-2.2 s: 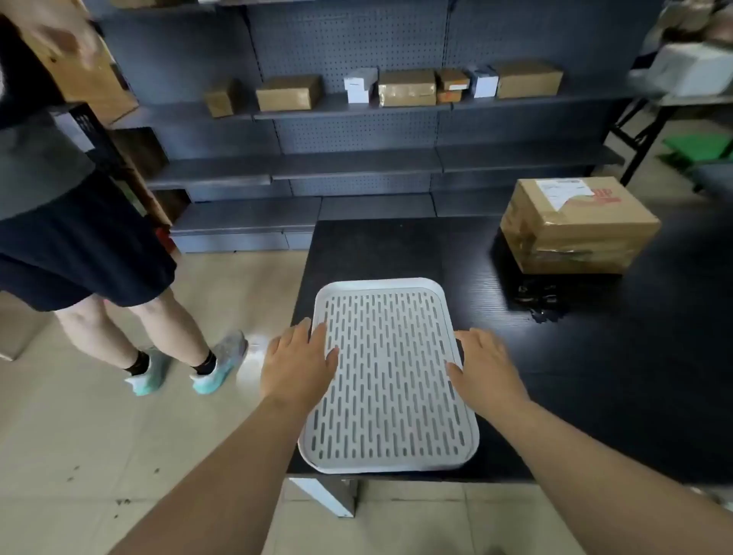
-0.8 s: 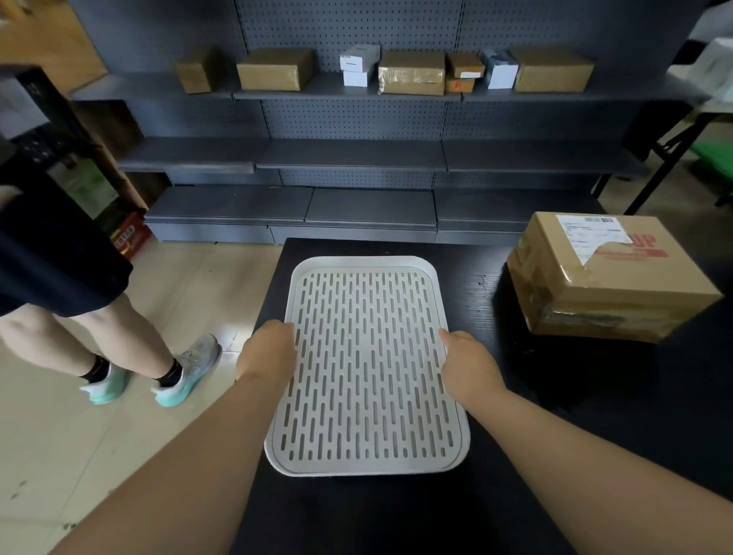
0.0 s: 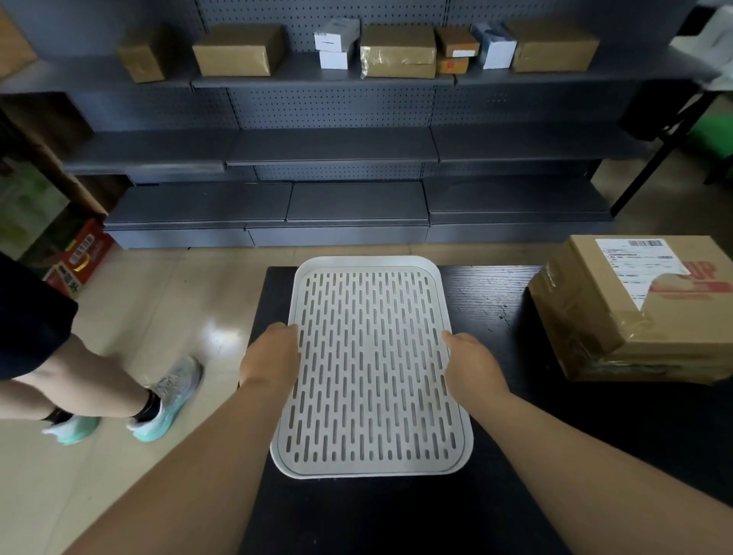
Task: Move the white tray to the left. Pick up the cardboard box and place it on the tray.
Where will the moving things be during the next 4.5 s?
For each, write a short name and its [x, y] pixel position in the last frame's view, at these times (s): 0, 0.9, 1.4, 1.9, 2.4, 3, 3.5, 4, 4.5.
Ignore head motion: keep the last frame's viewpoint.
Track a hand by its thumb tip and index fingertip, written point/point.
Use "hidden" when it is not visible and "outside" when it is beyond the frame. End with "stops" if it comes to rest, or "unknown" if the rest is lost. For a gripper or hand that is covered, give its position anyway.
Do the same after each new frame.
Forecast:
cardboard box with red print and white label: [641, 307] [641, 307] [641, 307] [641, 307] [642, 307] [634, 307] [656, 300] [721, 316] outside
left hand: [290, 333]/[288, 339] [397, 331]/[379, 316] [576, 358]/[536, 347] [687, 347]/[633, 337] [630, 302]/[586, 290] [617, 287]/[584, 283] [652, 282]/[588, 240] [728, 316]/[672, 315] outside/[707, 329]
right hand: [447, 350]/[438, 353] [521, 360]/[521, 331] outside/[722, 358] outside outside outside outside outside outside

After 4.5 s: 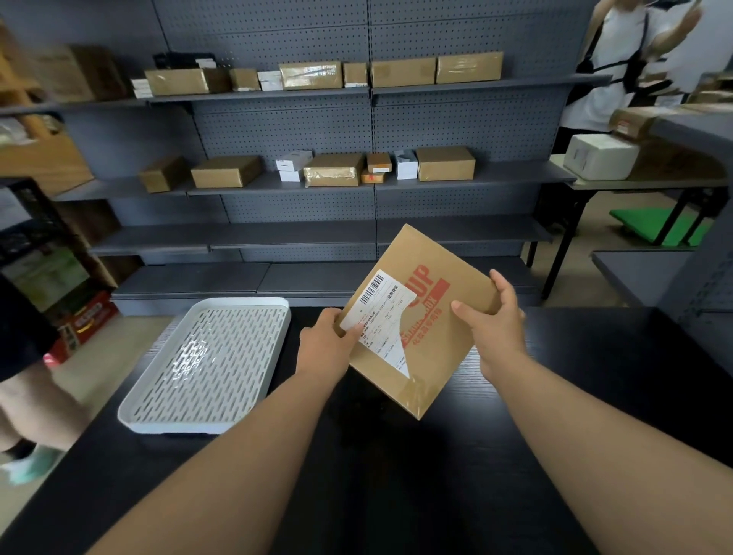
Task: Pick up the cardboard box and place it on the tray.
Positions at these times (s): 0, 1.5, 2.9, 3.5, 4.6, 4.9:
cardboard box with red print and white label: [417, 320] [262, 321] [242, 336] [240, 336] [220, 324] [220, 324]
left hand: [361, 321]/[345, 310] [187, 308]/[194, 300] [167, 306]/[178, 298] [163, 307]/[170, 300] [291, 343]/[289, 330] [386, 399]/[373, 380]
right hand: [453, 301]/[491, 268] [270, 310]/[283, 294] [241, 310]/[246, 298] [238, 307]/[249, 295] [359, 349]/[363, 333] [468, 413]/[464, 381]

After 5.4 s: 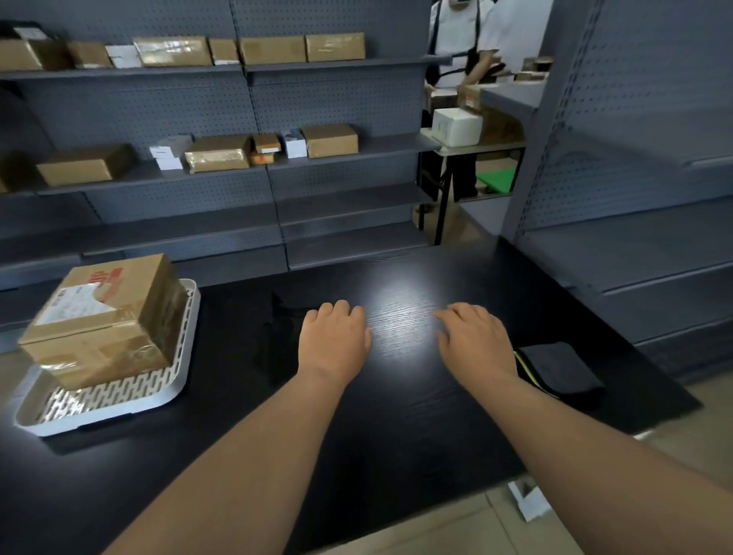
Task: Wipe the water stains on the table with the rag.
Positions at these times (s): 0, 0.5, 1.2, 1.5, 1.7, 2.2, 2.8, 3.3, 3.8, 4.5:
dark gray rag with green stripe: [558, 371] [558, 371] [558, 371] [551, 368] [549, 367] [538, 363] [458, 364] [376, 360] [366, 350] [324, 317]
left hand: [368, 320]/[356, 312] [425, 319]/[414, 309] [481, 341]/[464, 333] [482, 349]/[464, 342] [478, 352]/[459, 346] [446, 357]/[427, 351] [360, 357]/[344, 354] [252, 367]/[241, 362] [247, 365]/[238, 356] [246, 365]/[238, 344]
right hand: [444, 337]/[440, 320] [497, 335]/[498, 320] [541, 359]/[539, 339] [531, 378]/[535, 347] [531, 378]/[532, 346] [519, 372]/[518, 339] [441, 371]/[437, 340] [357, 373]/[360, 342] [346, 357]/[356, 329] [311, 319]/[316, 299]

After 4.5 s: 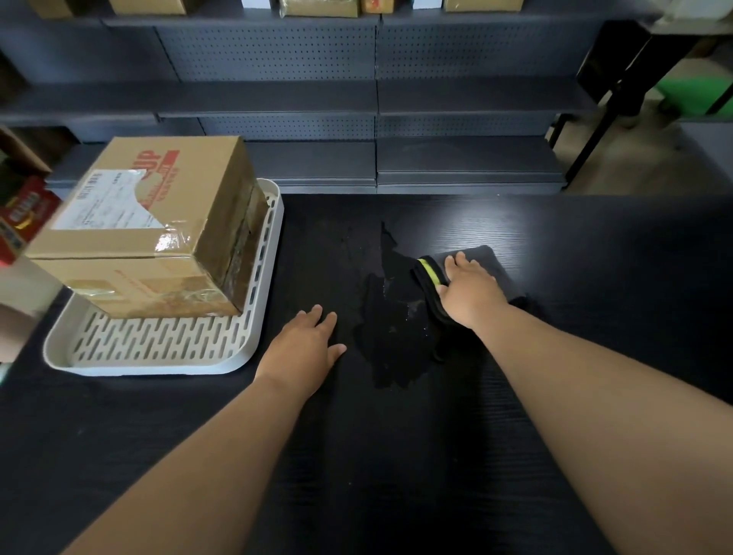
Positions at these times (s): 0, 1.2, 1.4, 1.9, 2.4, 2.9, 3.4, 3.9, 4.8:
dark gray rag with green stripe: [463, 286] [420, 332] [406, 290] [400, 266] [503, 319] [411, 324] [433, 373] [465, 354] [452, 258]
left hand: [343, 338]/[333, 299] [341, 339]/[333, 301] [341, 339]/[334, 301] [341, 339]/[334, 301] [340, 341]/[333, 302] [331, 348]/[332, 303] [333, 349]/[335, 304] [335, 346]/[331, 303] [342, 310]/[331, 276]
right hand: [441, 282]/[450, 250] [393, 338]/[386, 301] [380, 294]/[376, 264] [375, 271]/[369, 245] [473, 309]/[484, 282] [381, 323]/[384, 290] [406, 388]/[397, 350] [430, 353]/[436, 315] [427, 256]/[430, 231]

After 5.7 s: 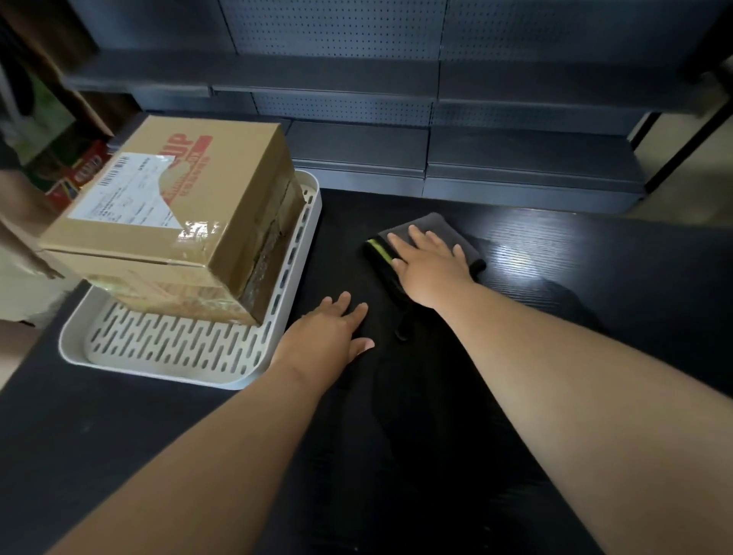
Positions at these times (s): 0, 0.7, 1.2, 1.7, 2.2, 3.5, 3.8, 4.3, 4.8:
dark gray rag with green stripe: [424, 254] [432, 421] [564, 411] [532, 360] [521, 280] [577, 393] [462, 428] [518, 444] [612, 363]
left hand: [370, 333]/[365, 291] [353, 340]/[358, 298] [351, 355]/[351, 310] [364, 335]/[361, 291] [367, 331]/[360, 288] [357, 352]/[348, 318] [347, 371]/[337, 330] [382, 374]/[366, 333] [433, 340]/[419, 304]
right hand: [396, 256]/[392, 229] [395, 425]/[391, 373] [515, 388]/[531, 349] [498, 346]/[506, 309] [495, 268]/[503, 243] [535, 378]/[541, 340] [419, 422]/[424, 373] [471, 428]/[484, 381] [568, 340]/[584, 311]

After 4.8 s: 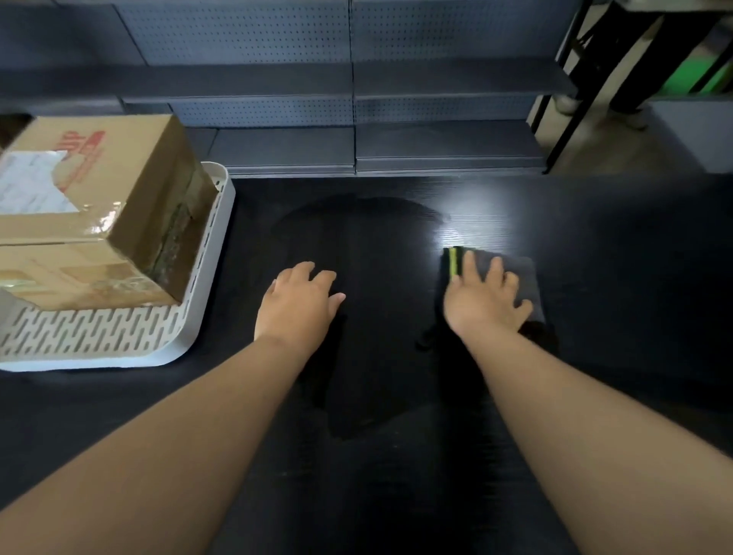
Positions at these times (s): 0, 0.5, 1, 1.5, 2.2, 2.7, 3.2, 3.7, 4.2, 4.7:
dark gray rag with green stripe: [493, 288] [516, 230] [517, 206] [489, 208] [511, 309] [509, 348] [485, 338] [400, 309] [329, 291] [305, 228]
left hand: [340, 289]/[328, 264] [377, 253]/[367, 230] [376, 265]/[366, 240] [373, 265]/[368, 241] [342, 291]/[338, 263] [298, 324]/[290, 292] [262, 348]/[260, 317] [240, 361]/[235, 324] [251, 303]/[251, 270] [245, 307]/[252, 266]
right hand: [457, 275]/[469, 252] [488, 218]/[497, 200] [493, 197]/[500, 182] [461, 199]/[462, 182] [476, 296]/[490, 268] [474, 333]/[493, 305] [457, 326]/[473, 298] [374, 300]/[386, 270] [299, 288]/[299, 253] [279, 236]/[270, 206]

